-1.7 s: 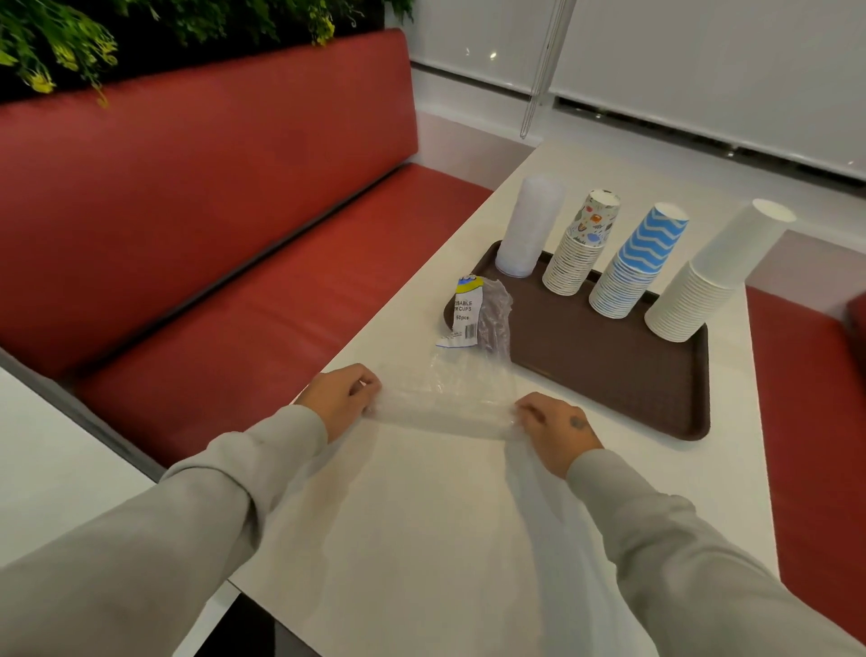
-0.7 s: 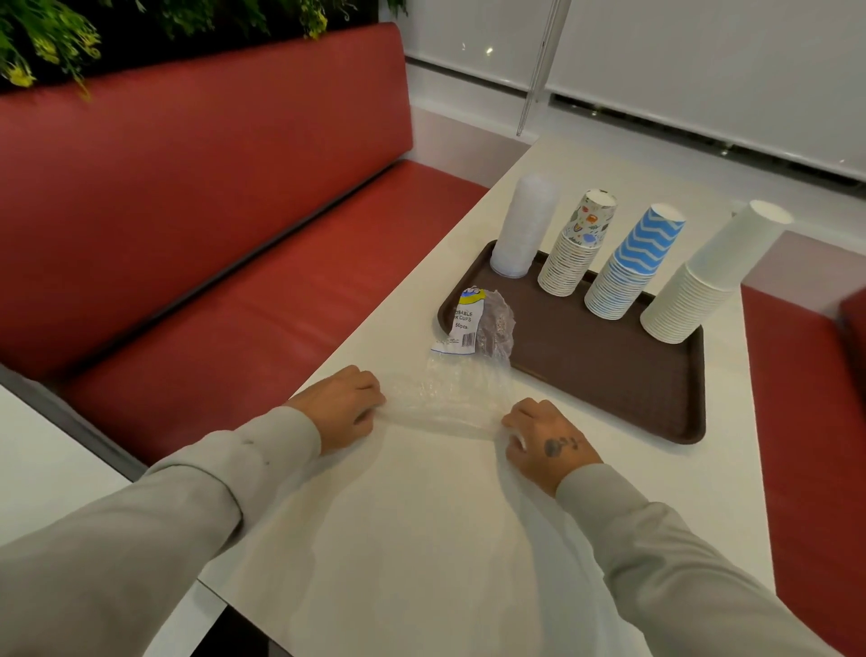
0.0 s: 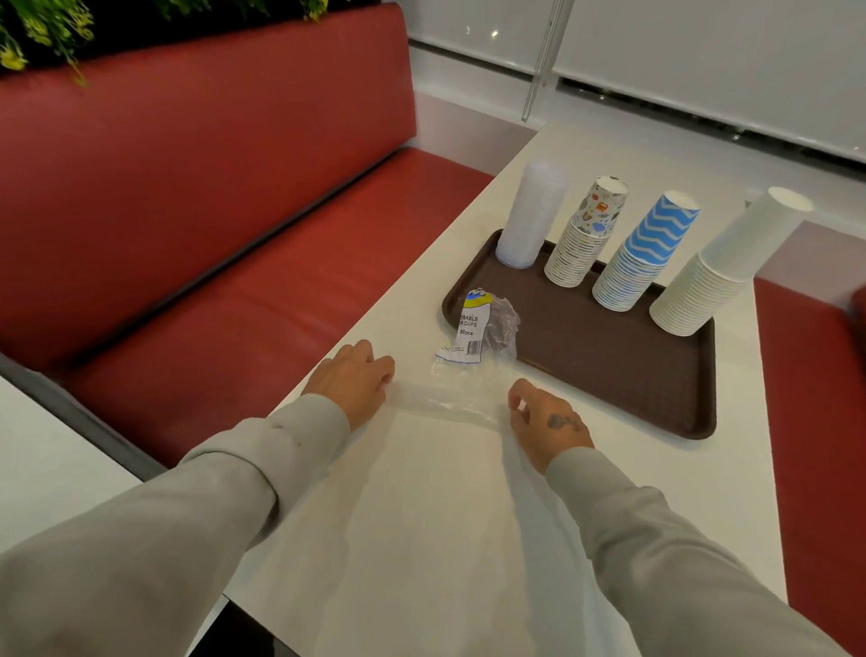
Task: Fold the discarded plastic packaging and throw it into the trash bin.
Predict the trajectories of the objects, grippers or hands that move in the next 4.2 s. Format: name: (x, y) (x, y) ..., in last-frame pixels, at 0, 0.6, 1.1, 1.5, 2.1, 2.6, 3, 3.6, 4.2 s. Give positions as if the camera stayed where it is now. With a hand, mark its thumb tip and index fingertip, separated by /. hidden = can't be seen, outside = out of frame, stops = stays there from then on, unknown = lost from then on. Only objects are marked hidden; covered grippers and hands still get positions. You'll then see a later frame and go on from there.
clear plastic packaging with label: (463, 367) (476, 362) (476, 368) (479, 370) stops
left hand: (375, 373)/(385, 370) (438, 386)/(457, 377) (427, 380)/(434, 380) (426, 399)/(420, 397) (402, 375)/(436, 369) (436, 407)/(415, 400) (434, 386)/(444, 385) (426, 400)/(433, 401) (437, 369)/(464, 365)
right hand: (521, 408)/(513, 406) (501, 415)/(499, 410) (505, 407)/(508, 402) (500, 421)/(504, 421) (517, 404)/(503, 406) (495, 420)/(494, 409) (515, 402)/(502, 403) (499, 420)/(506, 427) (505, 410)/(499, 404)

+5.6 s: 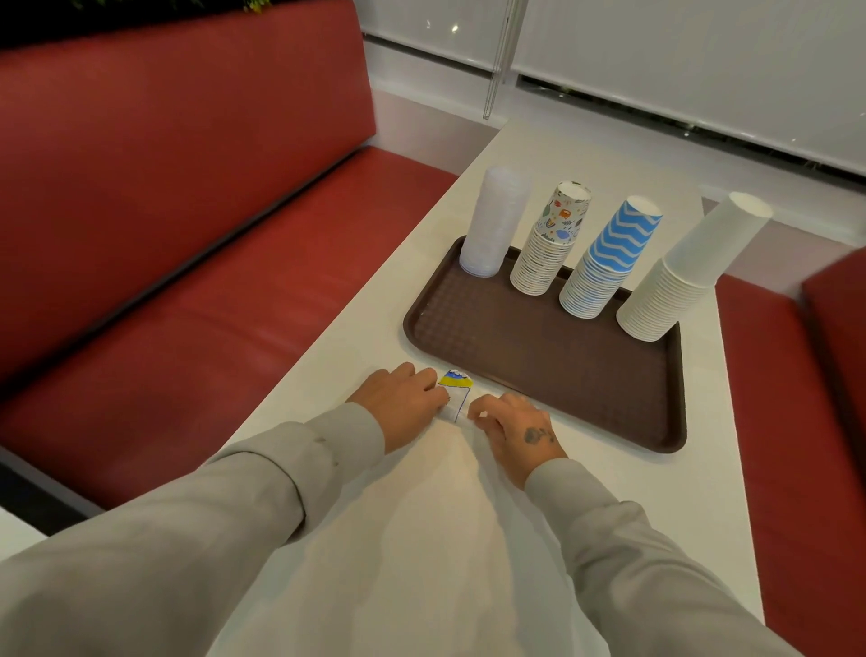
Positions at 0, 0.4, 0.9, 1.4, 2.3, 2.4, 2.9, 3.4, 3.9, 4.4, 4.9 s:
clear plastic packaging with label: (456, 398) (456, 397) (458, 395) (462, 399) (470, 435) (472, 443) (507, 469) outside outside outside outside
left hand: (430, 401)/(439, 393) (421, 397)/(440, 388) (402, 419)/(425, 409) (424, 411)/(431, 407) (427, 437)/(428, 429) (429, 441)/(430, 433) (458, 432)/(478, 423) outside outside outside outside
right hand: (483, 414)/(469, 413) (476, 420)/(472, 426) (477, 407)/(467, 407) (487, 416)/(474, 415) (498, 429)/(478, 435) (500, 438)/(478, 444) (521, 472)/(520, 468) outside outside outside outside

